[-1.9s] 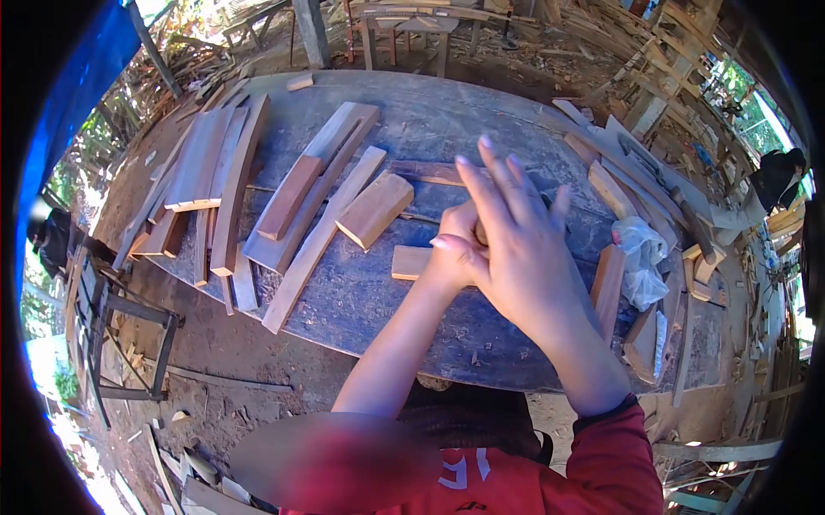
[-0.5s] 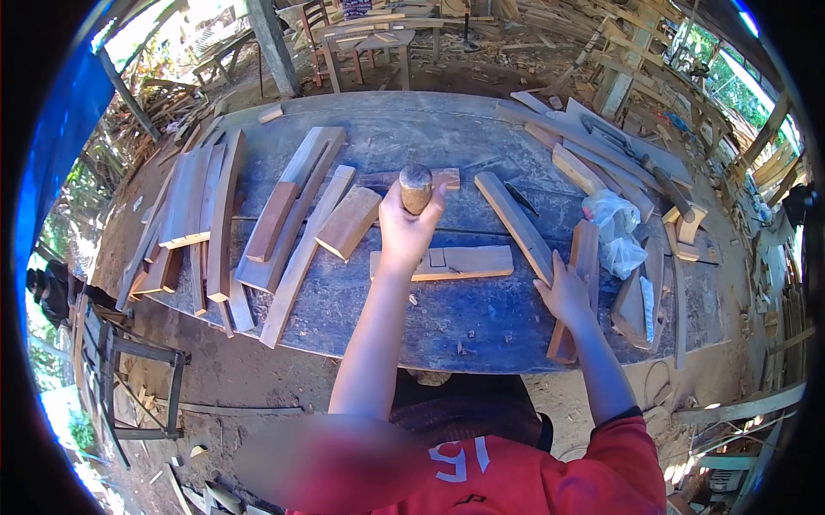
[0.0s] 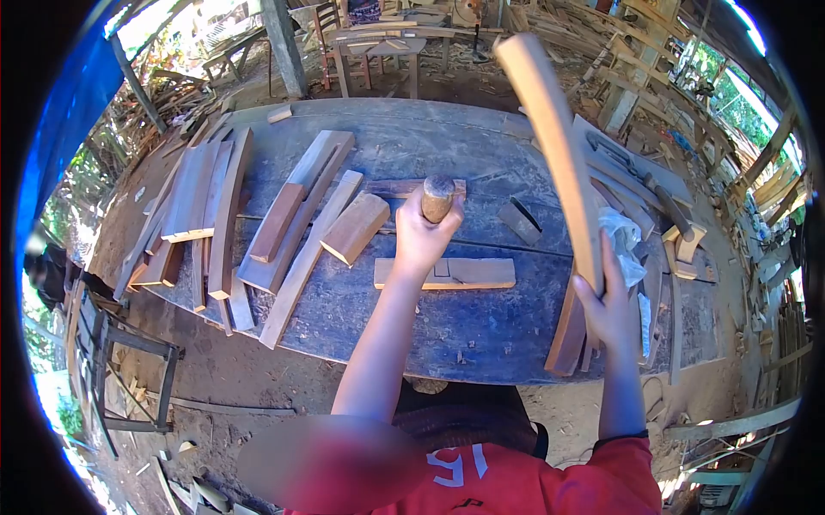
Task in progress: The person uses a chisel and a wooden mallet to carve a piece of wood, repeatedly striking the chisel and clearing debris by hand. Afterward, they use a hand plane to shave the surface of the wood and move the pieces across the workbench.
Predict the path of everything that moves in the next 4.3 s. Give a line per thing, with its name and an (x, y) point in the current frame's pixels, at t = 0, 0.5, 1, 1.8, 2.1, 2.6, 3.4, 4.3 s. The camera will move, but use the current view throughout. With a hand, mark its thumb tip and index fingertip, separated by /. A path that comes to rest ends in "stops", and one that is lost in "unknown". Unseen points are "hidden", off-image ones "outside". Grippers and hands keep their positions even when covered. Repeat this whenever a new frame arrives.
wood-handled chisel: (436, 206) (440, 206) (452, 208) (448, 211) (436, 207) (449, 215) (455, 211) (466, 214)
long wooden beam mallet: (570, 187) (551, 207) (549, 216) (529, 214) (526, 214) (512, 230) (668, 205) (557, 222)
left hand: (461, 201)/(447, 205) (464, 205)/(451, 197) (471, 210)/(459, 198) (467, 211)/(456, 201) (458, 203)/(449, 200) (475, 214)/(458, 198) (475, 215)/(462, 202) (484, 218)/(469, 205)
right hand: (574, 280)/(603, 230) (593, 323)/(610, 265) (590, 321)/(604, 265) (566, 326)/(581, 265) (550, 313)/(580, 255) (543, 316)/(565, 279) (598, 292)/(630, 250) (575, 315)/(593, 268)

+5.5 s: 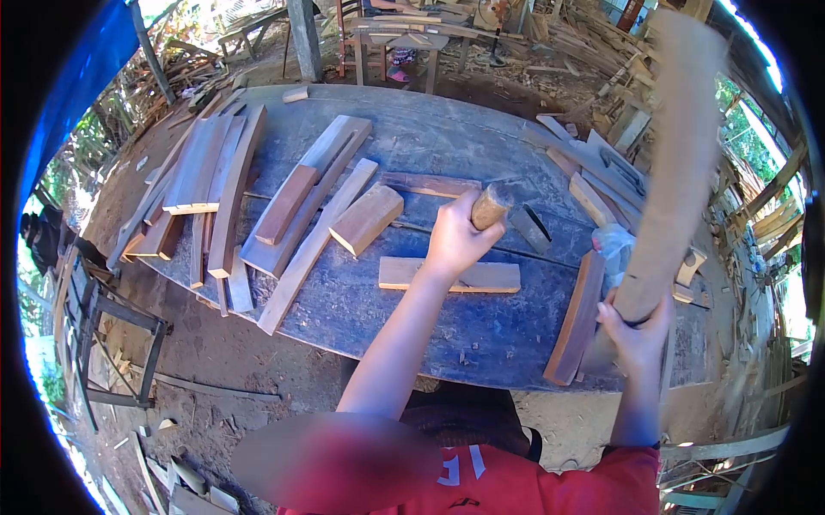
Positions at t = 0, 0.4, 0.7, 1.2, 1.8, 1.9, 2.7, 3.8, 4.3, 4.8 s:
wood-handled chisel: (486, 214) (485, 211) (477, 212) (494, 221) (499, 220) (492, 231) (497, 278) (487, 269) (466, 236) (460, 225)
long wooden beam mallet: (668, 219) (677, 218) (629, 215) (567, 289) (620, 351) stops
left hand: (502, 220)/(486, 208) (503, 218)/(489, 206) (497, 214)/(484, 203) (509, 229)/(497, 212) (514, 235)/(501, 218) (505, 246)/(491, 222) (425, 292)/(411, 250) stops
right hand: (604, 305)/(632, 272) (604, 306)/(634, 275) (595, 304)/(622, 271) (565, 315)/(581, 295) (489, 217)/(498, 174) (486, 206)/(488, 184) (534, 286)/(537, 276) (528, 269)/(545, 250) (489, 221)/(501, 182) (481, 205)/(485, 169)

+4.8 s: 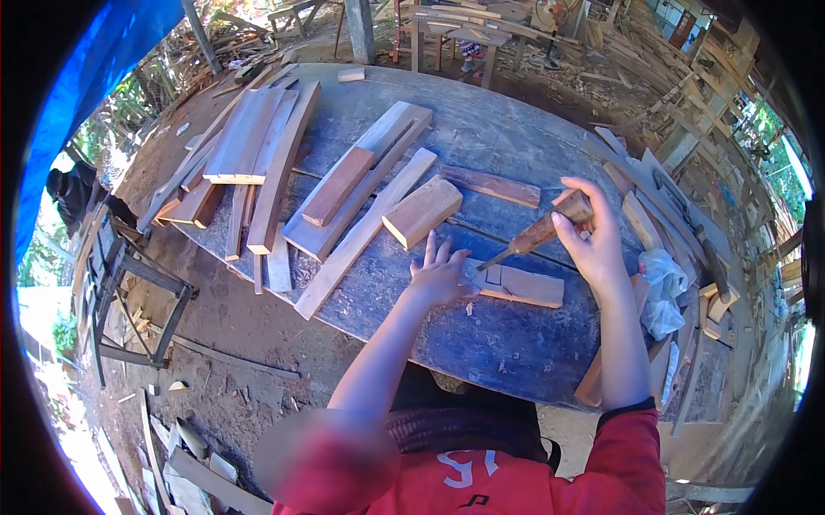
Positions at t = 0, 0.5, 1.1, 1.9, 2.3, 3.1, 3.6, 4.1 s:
wood-handled chisel: (532, 237) (522, 229) (537, 224) stops
long wooden beam mallet: (667, 387) (667, 387) (619, 293) (675, 262) (726, 266) (654, 265) (652, 251) (692, 257)
right hand: (557, 219)/(565, 183) (524, 218)/(538, 175) (590, 274)/(616, 240) (647, 295)/(682, 250) (675, 303)/(708, 257) (640, 318)/(675, 263) (640, 309)/(669, 262) (642, 303)/(680, 262)

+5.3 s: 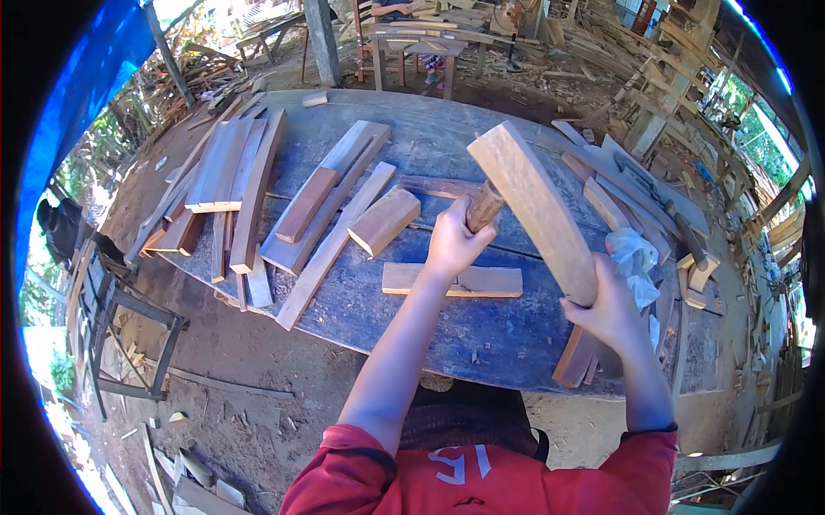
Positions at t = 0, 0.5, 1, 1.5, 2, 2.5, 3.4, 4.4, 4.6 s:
wood-handled chisel: (480, 214) (480, 215) (480, 212) (479, 214) (466, 224) (463, 212) (473, 218) stops
long wooden beam mallet: (562, 247) (590, 240) (576, 270) stops
left hand: (497, 221)/(481, 213) (495, 223)/(478, 216) (492, 224)/(477, 212) (495, 225)/(478, 213) (435, 288)/(420, 244) (434, 296)/(418, 254) (434, 296)/(419, 255) (439, 287)/(422, 250) (439, 287)/(421, 250)
right hand: (570, 300)/(591, 254) (583, 297)/(608, 251) (579, 294)/(587, 267) (516, 239)/(532, 180) (466, 183)/(471, 184) (476, 159)/(479, 169) (492, 162)/(495, 171) (509, 163)/(509, 166) (502, 164)/(502, 167)

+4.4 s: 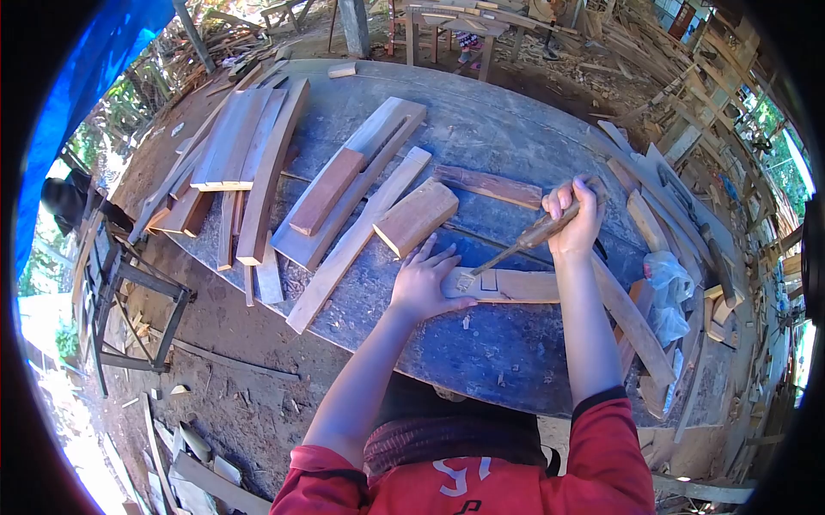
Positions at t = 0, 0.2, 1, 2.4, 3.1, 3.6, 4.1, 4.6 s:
wood-handled chisel: (536, 233) (531, 234) (514, 241) (518, 218) (520, 231) (518, 209) (516, 218) (515, 218)
long wooden beam mallet: (615, 297) (615, 297) (615, 297) (615, 297) (617, 303) (710, 217) (634, 224) (744, 215)
left hand: (474, 304)/(458, 258) (474, 305)/(457, 258) (474, 304)/(457, 258) (537, 234)/(531, 218) (544, 233)/(527, 238) (541, 222)/(526, 218) (539, 228)/(522, 226) (537, 230)/(524, 219)
right hand: (579, 180)/(578, 183) (570, 179)/(570, 183) (533, 188)/(538, 197) (497, 240)/(517, 196) (610, 322)/(626, 304) (676, 276)/(699, 249) (660, 300)/(677, 257) (684, 280)/(704, 241)

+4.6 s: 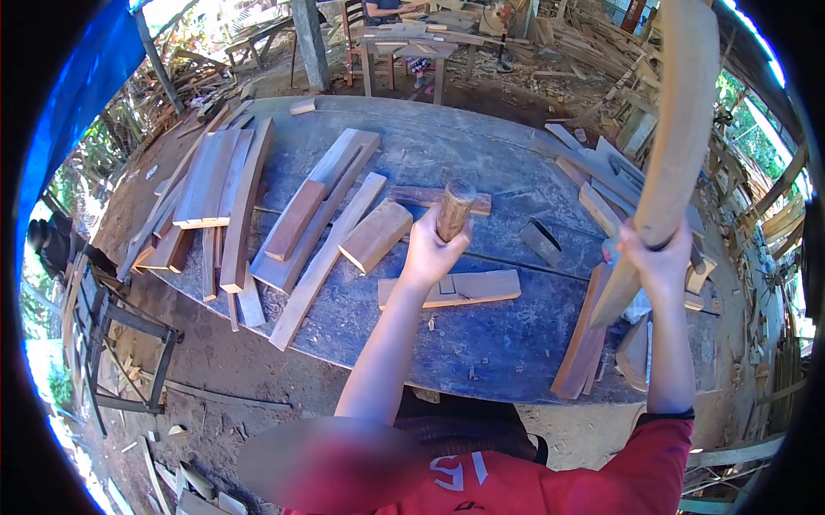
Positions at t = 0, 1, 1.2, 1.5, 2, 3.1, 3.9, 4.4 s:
wood-handled chisel: (451, 219) (448, 224) (448, 225) (449, 225) (441, 233) (426, 225) (461, 241) (443, 237)
long wooden beam mallet: (672, 174) (590, 259) (586, 278) stops
left hand: (472, 226)/(460, 219) (469, 232)/(457, 226) (470, 231)/(459, 227) (468, 233)/(457, 227) (440, 272)/(424, 249) (430, 312)/(408, 274) unknown
right hand: (615, 244)/(633, 206) (592, 288)/(610, 268) (584, 297)/(598, 275) (556, 259)/(580, 221) (426, 189)/(433, 192) (415, 174)/(417, 177) (493, 180)/(496, 184) (457, 184)/(466, 186)

